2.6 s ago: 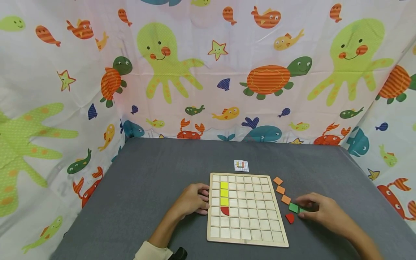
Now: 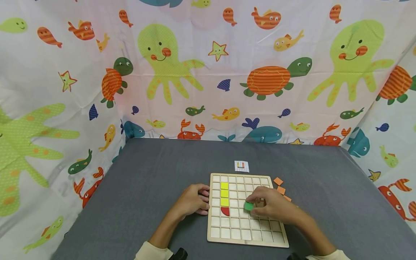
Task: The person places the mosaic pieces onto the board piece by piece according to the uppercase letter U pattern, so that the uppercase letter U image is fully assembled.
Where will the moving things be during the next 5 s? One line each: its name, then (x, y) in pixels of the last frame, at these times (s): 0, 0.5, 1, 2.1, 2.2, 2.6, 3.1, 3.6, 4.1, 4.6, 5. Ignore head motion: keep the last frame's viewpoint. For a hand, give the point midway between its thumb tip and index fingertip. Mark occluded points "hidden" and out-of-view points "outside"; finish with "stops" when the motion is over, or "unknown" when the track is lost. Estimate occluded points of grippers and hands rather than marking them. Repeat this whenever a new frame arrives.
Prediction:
green square tile: (248, 207) (239, 209) (235, 213) stops
green square tile: (294, 208) (294, 208) (294, 208) (294, 208) (294, 208) (294, 208) (294, 208) (294, 208) (294, 208) (290, 205) (274, 200)
right hand: (249, 205) (238, 209) (234, 212) (241, 208) (244, 207) (259, 206) (276, 204) (288, 205) (292, 208) (288, 204) (274, 200)

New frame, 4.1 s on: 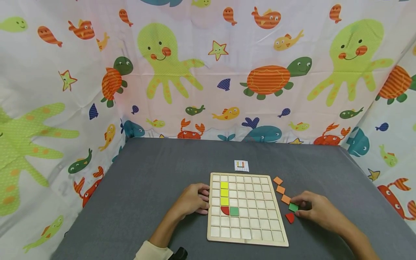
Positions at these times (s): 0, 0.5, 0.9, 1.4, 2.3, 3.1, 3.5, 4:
green square tile: (293, 207) (290, 204) (274, 200) (260, 196) (245, 209) stops
right hand: (292, 207) (288, 204) (273, 199) (260, 195) (245, 207) (244, 210) (248, 208) (264, 201)

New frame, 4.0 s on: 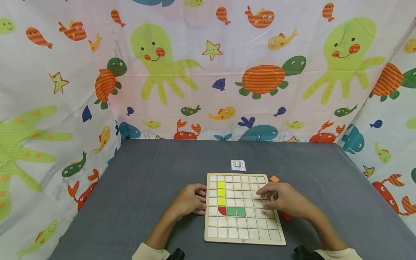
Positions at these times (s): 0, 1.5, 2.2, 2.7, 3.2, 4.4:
red quarter-circle tile: (287, 217) (286, 213) (282, 210) (283, 209) (267, 204) (250, 211)
right hand: (260, 200) (285, 211) (281, 211) (283, 209) (265, 204) (251, 209)

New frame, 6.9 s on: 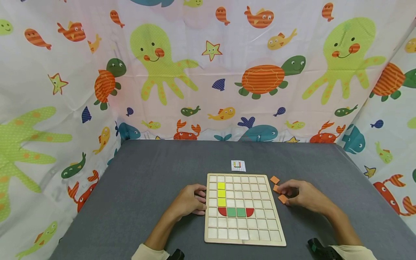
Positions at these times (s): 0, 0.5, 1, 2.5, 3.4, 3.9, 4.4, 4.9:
orange square tile: (283, 199) (283, 200) (283, 198) (254, 202) (250, 203) stops
right hand: (280, 195) (282, 198) (282, 198) (255, 201) (252, 200) (251, 200) (254, 197) (261, 192)

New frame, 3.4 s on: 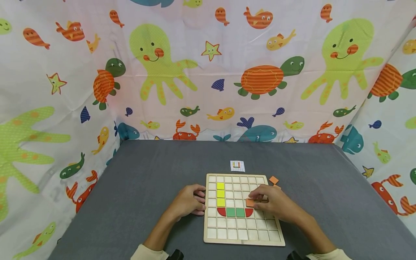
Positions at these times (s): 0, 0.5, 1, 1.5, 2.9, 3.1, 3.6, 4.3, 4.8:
orange square tile: (276, 189) (276, 189) hidden hidden (276, 189) (276, 189) (276, 190) (267, 188) (257, 190)
right hand: (251, 200) (250, 200) (253, 197) (260, 192) (276, 187) (276, 188) (276, 190) (267, 188) (258, 189)

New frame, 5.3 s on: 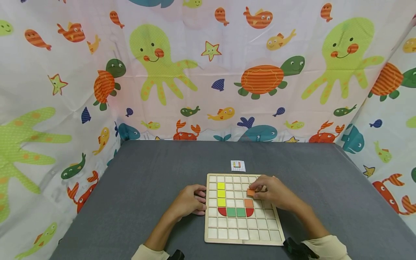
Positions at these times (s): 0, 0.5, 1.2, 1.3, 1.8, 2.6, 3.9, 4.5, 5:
orange square tile: (274, 179) (274, 179) hidden hidden hidden (274, 179) (270, 181) (256, 182) (249, 185)
right hand: (251, 191) (249, 192) (252, 188) (254, 187) (263, 182) (271, 178) (270, 180) (258, 181) (249, 183)

